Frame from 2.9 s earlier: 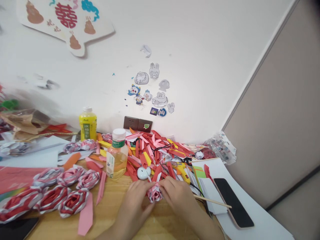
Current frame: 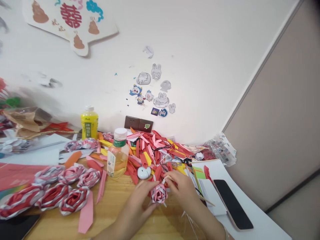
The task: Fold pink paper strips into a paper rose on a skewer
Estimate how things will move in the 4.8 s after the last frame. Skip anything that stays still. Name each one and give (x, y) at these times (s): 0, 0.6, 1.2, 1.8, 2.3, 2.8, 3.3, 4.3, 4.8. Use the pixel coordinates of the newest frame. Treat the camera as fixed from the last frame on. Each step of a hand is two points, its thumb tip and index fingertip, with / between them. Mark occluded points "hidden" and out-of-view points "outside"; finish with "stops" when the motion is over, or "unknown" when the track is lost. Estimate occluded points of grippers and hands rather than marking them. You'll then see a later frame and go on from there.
pink and white paper rose: (158, 194) (150, 183) (155, 191) stops
wooden skewer: (196, 195) (196, 195) (196, 188) (197, 193) (197, 194) (197, 193) (199, 197) (196, 196) (196, 195)
left hand: (156, 200)/(159, 184) (155, 189)/(151, 173) (153, 197)/(155, 180) (152, 197)/(156, 182) stops
right hand: (168, 176)/(164, 178) (165, 179)/(163, 185) (164, 184)/(159, 185) (163, 185)/(160, 185) (162, 185)/(161, 188) (163, 187)/(161, 190) (163, 187)/(163, 192) (163, 185)/(161, 187) (164, 183)/(162, 185)

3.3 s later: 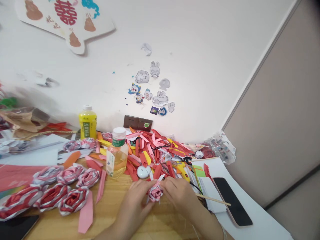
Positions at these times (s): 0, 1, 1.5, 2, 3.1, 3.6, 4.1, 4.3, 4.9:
wooden skewer: (198, 195) (196, 194) (196, 194) (198, 200) (198, 205) (193, 188) (195, 194) (195, 199) (198, 203)
left hand: (153, 198)/(158, 184) (153, 197)/(158, 183) (153, 197)/(158, 182) (153, 198)/(159, 184) (154, 196)/(156, 177) (150, 196)/(155, 178) stops
right hand: (163, 186)/(162, 190) (163, 184)/(161, 186) (164, 182)/(161, 184) (162, 181)/(160, 181) (168, 177)/(164, 177) (162, 185)/(156, 186) (162, 186)/(159, 191) (162, 185)/(159, 188) (161, 187)/(161, 194)

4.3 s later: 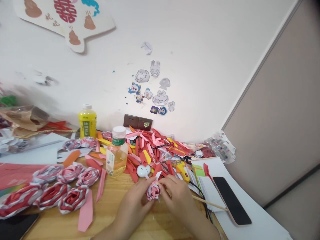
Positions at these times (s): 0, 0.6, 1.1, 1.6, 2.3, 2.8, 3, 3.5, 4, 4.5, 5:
pink and white paper rose: (153, 191) (153, 192) (154, 193) (154, 192) (153, 191) (154, 193) (156, 196) (158, 198) (156, 185) stops
wooden skewer: (195, 198) (197, 202) (199, 207) (195, 198) (194, 197) (195, 195) (168, 179) (171, 181) (170, 179) (200, 200) (194, 188)
left hand: (150, 197)/(156, 180) (151, 195)/(156, 180) (152, 197)/(157, 182) (151, 197)/(157, 180) (151, 196)/(157, 179) (151, 195)/(158, 181) (151, 197)/(160, 185) (153, 201)/(164, 185) (155, 194)/(156, 173) stops
right hand: (162, 184)/(159, 188) (161, 186)/(161, 193) (163, 189)/(161, 191) (161, 184)/(161, 187) (162, 184)/(160, 186) (161, 185)/(161, 189) (161, 187)/(163, 182) (163, 183)/(169, 193) (164, 179)/(170, 188) (169, 176)/(163, 169) (163, 183)/(158, 181)

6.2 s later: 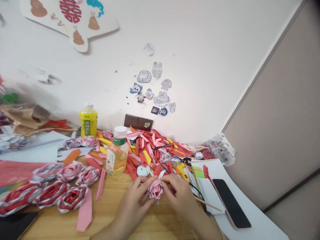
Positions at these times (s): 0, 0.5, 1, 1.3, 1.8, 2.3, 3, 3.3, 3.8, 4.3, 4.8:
pink and white paper rose: (155, 189) (156, 190) (156, 191) (156, 191) (156, 191) (156, 190) (156, 190) (156, 190) (156, 190) (156, 192) (159, 199)
wooden skewer: (195, 198) (196, 199) (197, 198) (199, 202) (198, 199) (196, 197) (196, 197) (195, 196) (195, 197) (174, 179) (173, 184)
left hand: (153, 195)/(158, 177) (153, 195)/(158, 178) (154, 196)/(158, 178) (154, 196)/(158, 179) (154, 196)/(158, 179) (151, 195)/(158, 179) (152, 196)/(158, 179) (153, 196)/(158, 179) (153, 195)/(158, 179) (150, 197)/(159, 183) (151, 203)/(163, 188)
right hand: (163, 183)/(160, 184) (164, 184)/(160, 185) (163, 185)/(162, 189) (163, 184)/(161, 187) (163, 183)/(162, 185) (164, 182)/(161, 185) (164, 182)/(162, 185) (164, 182)/(160, 183) (165, 182)/(161, 184) (162, 184)/(163, 185) (160, 192)/(159, 189)

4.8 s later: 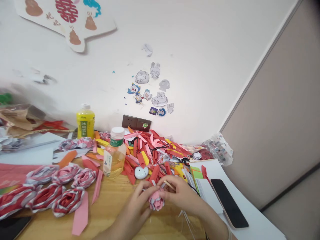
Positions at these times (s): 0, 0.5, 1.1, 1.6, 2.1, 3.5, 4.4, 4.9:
pink and white paper rose: (157, 201) (157, 203) (152, 193) (149, 188) (145, 185) (158, 207) (154, 197) (153, 219)
wooden skewer: (170, 185) (170, 186) (228, 239) outside outside stops
left hand: (149, 204)/(161, 189) (153, 207)/(162, 193) (151, 203)/(155, 185) (149, 195)/(152, 181) (146, 190)/(147, 178) (160, 210)/(151, 213) (160, 203)/(158, 201) (156, 200)/(158, 199)
right hand: (158, 194)/(157, 190) (159, 191)/(160, 191) (173, 196)/(168, 199) (173, 217)/(163, 211) (168, 215)/(159, 208) (168, 203)/(166, 213) (163, 191)/(157, 193) (159, 205)/(158, 215)

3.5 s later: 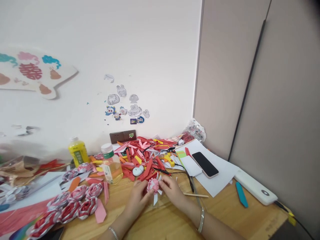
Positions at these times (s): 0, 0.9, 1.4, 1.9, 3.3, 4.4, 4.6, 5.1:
pink and white paper rose: (154, 186) (149, 182) (152, 196) (155, 197) (156, 202) (155, 184) (155, 187) (155, 191)
left hand: (154, 187)/(151, 193) (153, 182)/(154, 184) (150, 182)/(154, 183) (155, 187)/(157, 185) (157, 194)/(153, 195) (159, 197)/(155, 178) (159, 194)/(156, 179) (154, 194)/(156, 178)
right hand: (159, 181)/(160, 188) (154, 175)/(152, 179) (154, 185)/(156, 192) (155, 186)/(157, 191) (152, 193)/(156, 191) (159, 179)/(157, 177) (158, 179)/(156, 179) (159, 183)/(155, 184)

